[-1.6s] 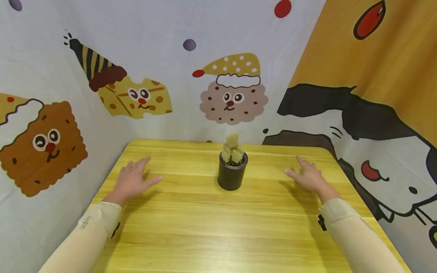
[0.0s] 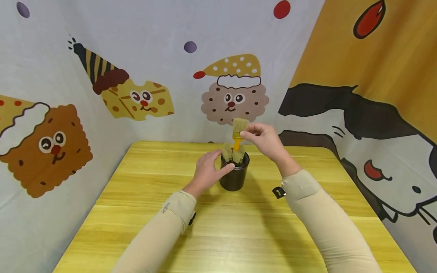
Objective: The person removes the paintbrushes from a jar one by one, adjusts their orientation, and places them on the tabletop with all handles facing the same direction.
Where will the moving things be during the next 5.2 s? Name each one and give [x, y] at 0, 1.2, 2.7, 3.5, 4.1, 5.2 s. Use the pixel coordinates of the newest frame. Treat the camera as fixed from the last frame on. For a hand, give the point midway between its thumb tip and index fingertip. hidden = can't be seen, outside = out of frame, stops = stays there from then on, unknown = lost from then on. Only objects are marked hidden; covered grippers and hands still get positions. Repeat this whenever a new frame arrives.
paintbrush with orange handle: [238, 140] [259, 183] [254, 186] stops
right hand: [243, 134] [263, 173] [257, 177] [257, 177] [250, 162] [242, 156]

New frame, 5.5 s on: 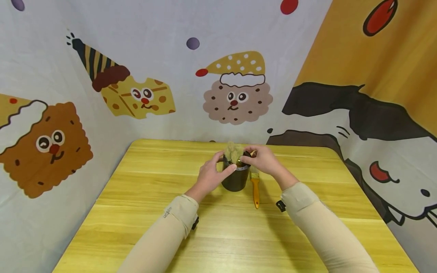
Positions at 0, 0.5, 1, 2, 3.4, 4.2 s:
paintbrush with orange handle: [240, 152] [241, 154] [244, 151] [269, 184] [264, 187] [264, 187]
right hand: [243, 156] [242, 157] [248, 147] [269, 172] [266, 179] [248, 150]

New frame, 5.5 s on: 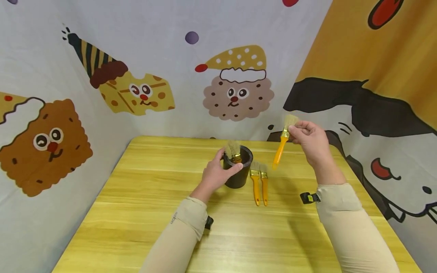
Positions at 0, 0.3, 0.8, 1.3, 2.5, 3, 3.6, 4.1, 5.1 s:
paintbrush with orange handle: [283, 141] [287, 165] [280, 182] [277, 181] [274, 180] [273, 181] [272, 181] stops
right hand: [292, 127] [291, 150] [282, 169] [281, 170] stops

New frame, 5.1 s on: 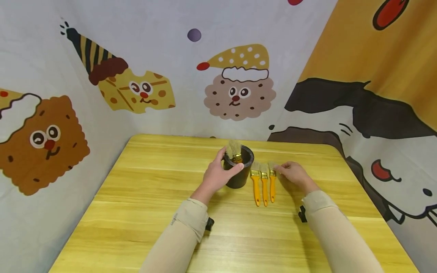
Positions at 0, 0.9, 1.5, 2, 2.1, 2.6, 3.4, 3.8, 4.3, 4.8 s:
wide paintbrush with orange handle: hidden [236, 152] [236, 151] [235, 151] [235, 151] [236, 150] [292, 148] [297, 171] [290, 184] [290, 184]
right hand: [280, 168] [249, 152] [242, 154] [238, 155] [237, 155] [241, 150] [299, 137] [302, 160] [295, 174] [295, 177]

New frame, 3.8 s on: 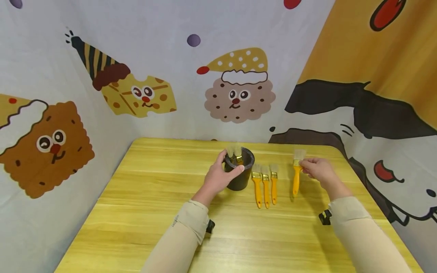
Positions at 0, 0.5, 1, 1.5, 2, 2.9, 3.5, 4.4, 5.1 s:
wide paintbrush with orange handle: [298, 172] [292, 185] [292, 185] [289, 186] [288, 186] [286, 186] [287, 186] [285, 185] [277, 185]
right hand: [303, 162] [297, 175] [296, 179] [293, 178] [292, 178] [292, 177] [291, 178] [292, 177] [289, 173]

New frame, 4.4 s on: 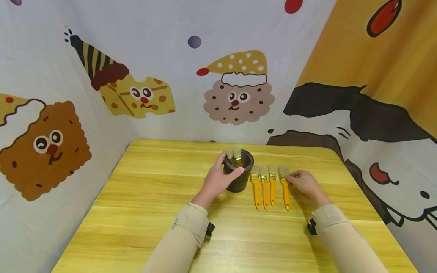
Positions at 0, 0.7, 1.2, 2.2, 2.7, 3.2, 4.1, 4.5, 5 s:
paintbrush with orange handle: [238, 157] [238, 157] [238, 157] [233, 156] [233, 156] [278, 128] [292, 188] stops
right hand: [290, 179] [288, 175] [288, 172] [237, 160] [236, 162] [281, 126] [294, 180] stops

